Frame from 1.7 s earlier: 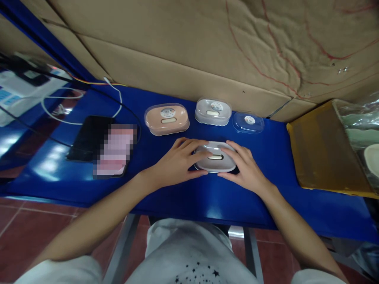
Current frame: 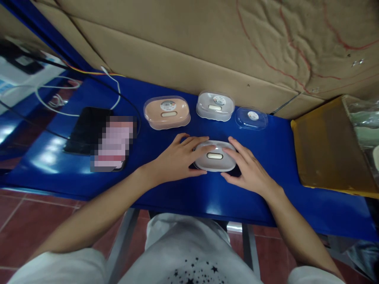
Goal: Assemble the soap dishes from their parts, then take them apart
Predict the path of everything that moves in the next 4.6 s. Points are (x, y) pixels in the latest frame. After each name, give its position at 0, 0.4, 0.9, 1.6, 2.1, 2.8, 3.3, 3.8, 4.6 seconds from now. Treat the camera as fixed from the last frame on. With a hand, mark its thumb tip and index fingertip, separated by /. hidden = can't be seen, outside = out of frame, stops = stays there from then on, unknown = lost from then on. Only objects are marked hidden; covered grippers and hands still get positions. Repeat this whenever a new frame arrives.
clear soap dish lid with sticker: (252, 118) (252, 118) (250, 125) (245, 136) (240, 137) (228, 149) (220, 154) (217, 158) (218, 157)
gray slotted soap dish tray: (216, 155) (215, 155) (219, 161) stops
left hand: (204, 170)/(214, 148) (206, 171)/(214, 146) (206, 169)/(214, 146) (232, 147)/(241, 130) (236, 141)/(241, 130) (225, 158)/(234, 150) (215, 168)/(227, 153) (213, 177)/(221, 169) (209, 174)/(222, 166)
right hand: (223, 171)/(221, 145) (225, 170)/(226, 141) (249, 138)/(252, 124) (242, 145)/(244, 128) (242, 142)/(241, 130) (233, 157)/(227, 144) (225, 167)/(220, 149) (225, 181)/(219, 165) (225, 180)/(219, 161)

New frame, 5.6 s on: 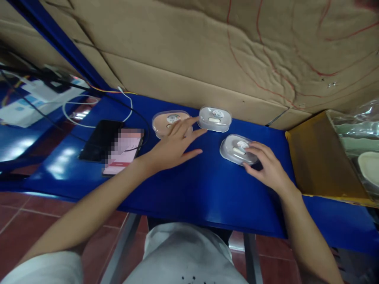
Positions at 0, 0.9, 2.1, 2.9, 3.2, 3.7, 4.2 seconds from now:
clear soap dish lid with sticker: (239, 148) (253, 142) stops
gray slotted soap dish tray: (238, 151) (252, 145) stops
clear soap dish lid with sticker: (171, 121) (177, 126) (179, 165) (179, 165) (179, 165) (178, 161) (176, 155)
peach slotted soap dish tray: (169, 125) (169, 125) (176, 130) (177, 127) (179, 127) (179, 175) (182, 185)
left hand: (200, 149)/(205, 130) (179, 139)/(180, 118) (178, 148)/(175, 124) (182, 139)/(178, 116) (183, 139)/(180, 116) (180, 185)/(181, 158) (180, 199)/(180, 179)
right hand: (244, 165)/(244, 150) (182, 138)/(175, 114) (187, 146)/(177, 130) (184, 138)/(176, 128) (185, 139)/(178, 130) (187, 187)/(172, 173) (186, 163)/(177, 146)

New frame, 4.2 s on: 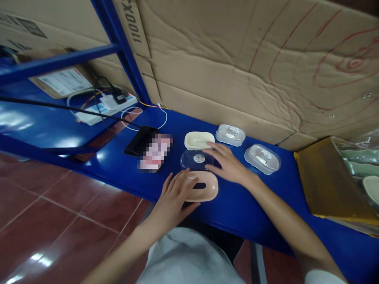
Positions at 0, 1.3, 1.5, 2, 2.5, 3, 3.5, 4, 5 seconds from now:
clear soap dish lid with sticker: (197, 160) (200, 137) stops
peach slotted soap dish tray: (200, 186) (197, 162) (190, 152) stops
cream soap dish base: (199, 140) (203, 187) (197, 188) (202, 182) (208, 171) stops
clear soap dish lid with sticker: (231, 133) (231, 133) (231, 133) (231, 133) (230, 134) (236, 146) (234, 135) (235, 134) (235, 138)
light gray slotted soap dish tray: (230, 136) (230, 136) (230, 136) (230, 136) (230, 137) (234, 156) (236, 152) (235, 152) (232, 166)
left hand: (196, 199)/(200, 179) (186, 176)/(199, 164) (181, 188)/(197, 177) (195, 193)/(202, 188) (208, 166)/(214, 163) (223, 156)/(228, 151) (225, 164)/(232, 157) (226, 170)/(233, 160) (227, 168)/(229, 161)
right hand: (205, 167)/(200, 152) (212, 202)/(203, 186) (205, 204)/(196, 187) (234, 161)/(231, 150) (234, 144)/(234, 131) (234, 157)/(231, 142) (231, 139)/(230, 133) (231, 140)/(231, 131) (229, 180)/(227, 165)

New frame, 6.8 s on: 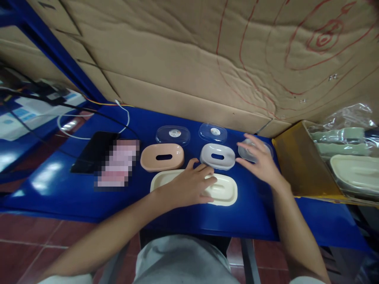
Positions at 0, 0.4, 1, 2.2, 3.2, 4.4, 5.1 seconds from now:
clear soap dish lid with sticker: (255, 149) (256, 148) (257, 140) (243, 139) stops
gray slotted soap dish tray: (254, 152) (254, 151) (254, 157) (249, 166) (244, 146) (249, 153) (245, 154)
left hand: (212, 198)/(214, 183) (214, 187)/(215, 179) (215, 187)/(219, 179) (213, 184)/(214, 178) (212, 183)/(213, 177) (209, 184)/(211, 178) (211, 181)/(211, 174)
right hand: (238, 159)/(236, 145) (254, 160)/(255, 141) (252, 150)/(251, 132) (249, 172)/(249, 164) (246, 156)/(240, 149) (256, 159)/(251, 154) (245, 163)/(241, 154)

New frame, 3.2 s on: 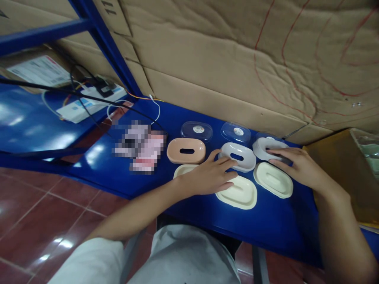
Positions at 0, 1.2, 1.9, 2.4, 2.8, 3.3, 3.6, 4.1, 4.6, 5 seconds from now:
gray slotted soap dish tray: (269, 150) (275, 158) (269, 158) (276, 162) stops
cream soap dish base: (274, 180) (274, 180) (274, 180) (270, 178) (271, 191) (286, 198) stops
cream soap dish base: (188, 174) (188, 174) (188, 174) (188, 174) (188, 174) (196, 180) (192, 182) (194, 186) stops
cream soap dish base: (237, 192) (237, 192) (237, 192) (237, 192) (237, 192) (235, 194) (235, 183) stops
left hand: (231, 183)/(233, 177) (228, 183)/(231, 177) (230, 180)/(231, 174) (231, 183)/(232, 176) (231, 180)/(232, 175) (196, 193)/(204, 184) (185, 199)/(191, 183) (194, 197)/(200, 179) (190, 173)/(193, 157) (194, 161)/(198, 144)
right hand: (271, 161)/(265, 153) (284, 165)/(277, 159) (269, 168)/(265, 158) (273, 191)/(267, 182) (278, 207)/(268, 200) (249, 219)/(242, 197) (244, 198)/(231, 191) (236, 201)/(228, 188) (232, 197)/(226, 181) (234, 195)/(227, 181)

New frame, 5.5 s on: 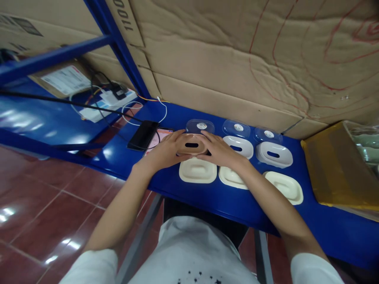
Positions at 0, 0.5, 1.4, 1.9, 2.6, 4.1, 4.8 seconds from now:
clear soap dish lid with sticker: (200, 127) (200, 127) (200, 127) (200, 127) (200, 127) (200, 155) (199, 168)
peach slotted soap dish tray: (192, 144) (194, 144) (198, 168) (198, 170) (199, 169) (200, 169) (200, 172)
left hand: (190, 155)/(193, 135) (192, 157)/(194, 134) (193, 181)/(198, 159) (196, 183)/(201, 161) (197, 181)/(202, 160) (205, 169)/(206, 145) (208, 182)/(207, 158)
right hand: (197, 156)/(193, 134) (199, 158)/(194, 135) (207, 181)/(201, 161) (206, 185)/(200, 163) (205, 185)/(198, 162) (215, 175)/(211, 147) (210, 186)/(205, 163)

